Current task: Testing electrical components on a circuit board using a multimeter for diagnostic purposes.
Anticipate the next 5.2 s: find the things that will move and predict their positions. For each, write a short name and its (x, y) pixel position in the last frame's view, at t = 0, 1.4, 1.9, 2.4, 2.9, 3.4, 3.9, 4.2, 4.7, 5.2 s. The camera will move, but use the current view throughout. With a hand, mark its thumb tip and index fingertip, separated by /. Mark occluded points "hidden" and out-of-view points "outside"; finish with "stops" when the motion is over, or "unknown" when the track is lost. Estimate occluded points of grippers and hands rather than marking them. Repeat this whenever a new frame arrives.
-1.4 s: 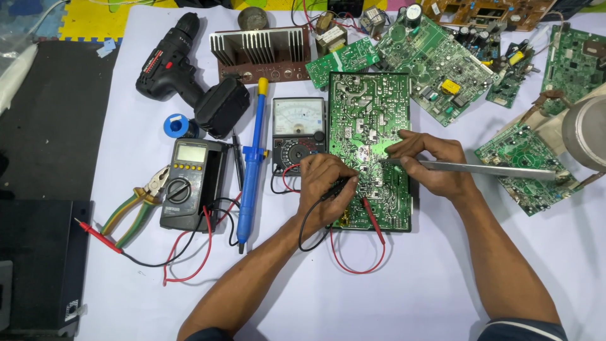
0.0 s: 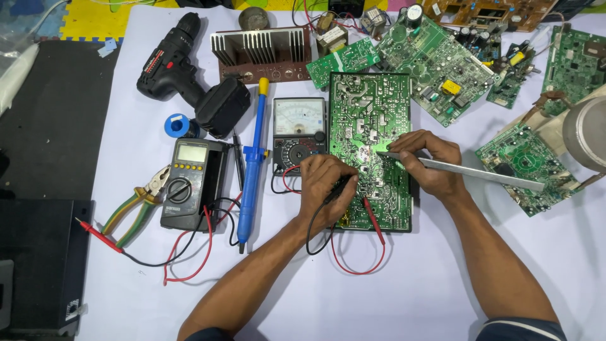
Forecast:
long metal tweezers: (461, 170) (463, 173) (455, 175) (451, 176) (453, 173) (451, 174) (453, 174) (451, 174) (457, 176) (427, 183)
left hand: (357, 176)/(357, 176) (358, 176)/(358, 176) (359, 176)/(359, 177) (360, 176)/(359, 176) (358, 175)/(358, 174) (359, 176)/(359, 176) (360, 178)/(358, 179) (359, 178)/(359, 180) (364, 182)/(362, 185) (355, 169)/(352, 165)
right hand: (397, 151)/(403, 158) (397, 153)/(402, 160) (393, 154)/(398, 159) (392, 154)/(395, 159) (389, 159)/(394, 164) (388, 157)/(393, 159) (389, 162)/(394, 165) (386, 166)/(391, 166) (392, 152)/(397, 155) (375, 158)/(378, 156)

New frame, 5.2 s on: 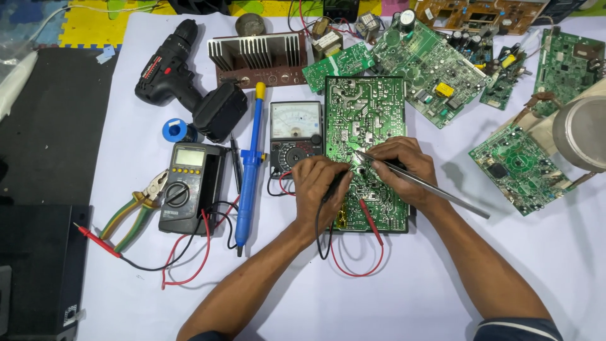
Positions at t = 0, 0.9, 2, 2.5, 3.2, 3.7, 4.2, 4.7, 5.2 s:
long metal tweezers: (423, 185) (419, 188) (415, 188) (414, 187) (419, 187) (420, 194) (415, 191) (425, 195) (412, 195)
left hand: (352, 172)/(349, 167) (339, 166)/(338, 165) (344, 169)/(344, 166) (344, 169)/(344, 167) (345, 169)/(345, 167) (346, 170)/(347, 167) stops
right hand: (372, 160)/(374, 158) (369, 162)/(372, 158) (367, 164)/(370, 158) (368, 162)/(370, 158) (370, 163)/(371, 161) (369, 166)/(369, 165) (366, 168)/(366, 164) (378, 159)/(376, 159) (383, 150)/(384, 147)

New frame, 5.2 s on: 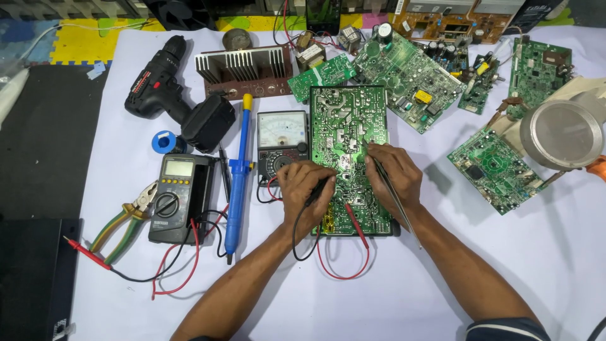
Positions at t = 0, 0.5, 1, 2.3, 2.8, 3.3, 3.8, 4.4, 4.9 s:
long metal tweezers: (395, 198) (396, 193) (395, 193) (395, 192) (401, 188) (404, 184) (404, 179) stops
black multimeter probe: (316, 191) (317, 191) (316, 189) (315, 189) (310, 188) (314, 185) (313, 181) stops
left hand: (335, 176)/(335, 174) (332, 175)/(332, 173) (330, 173)/(331, 171) (330, 174)/(331, 170) (323, 169)/(324, 165) (324, 172)/(326, 167) (324, 165)/(325, 157) stops
right hand: (366, 156)/(367, 153) (362, 156)/(363, 149) (362, 154)/(363, 147) (362, 154)/(364, 146) (362, 154)/(362, 149) (373, 146)/(372, 139) (369, 147)/(371, 138) stops

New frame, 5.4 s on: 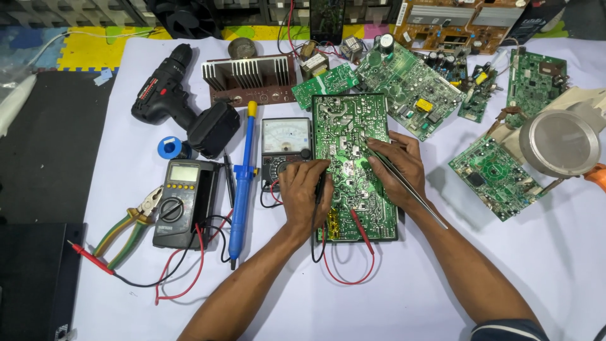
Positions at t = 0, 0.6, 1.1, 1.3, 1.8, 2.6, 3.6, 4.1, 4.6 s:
long metal tweezers: (407, 185) (405, 185) (403, 190) (404, 190) (404, 191) (399, 203) stops
right hand: (370, 156)/(369, 146) (369, 154)/(368, 144) (360, 169)/(355, 157) (362, 170)/(356, 160) (360, 172)/(355, 163) (353, 177)/(350, 167) (358, 174)/(354, 165) stops

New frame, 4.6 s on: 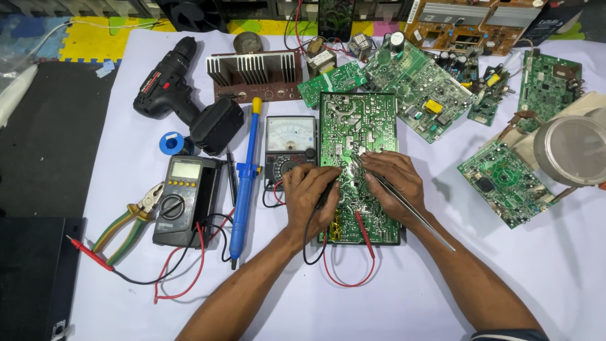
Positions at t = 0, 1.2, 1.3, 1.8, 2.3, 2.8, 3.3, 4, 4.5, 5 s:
left hand: (338, 180)/(342, 172) (336, 179)/(339, 168) (334, 178)/(336, 168) (335, 179)/(338, 169) (337, 181)/(340, 173) (337, 181)/(341, 173) (335, 180)/(339, 173) (338, 181)/(341, 177) (337, 178)/(340, 168) (344, 187)/(347, 184)

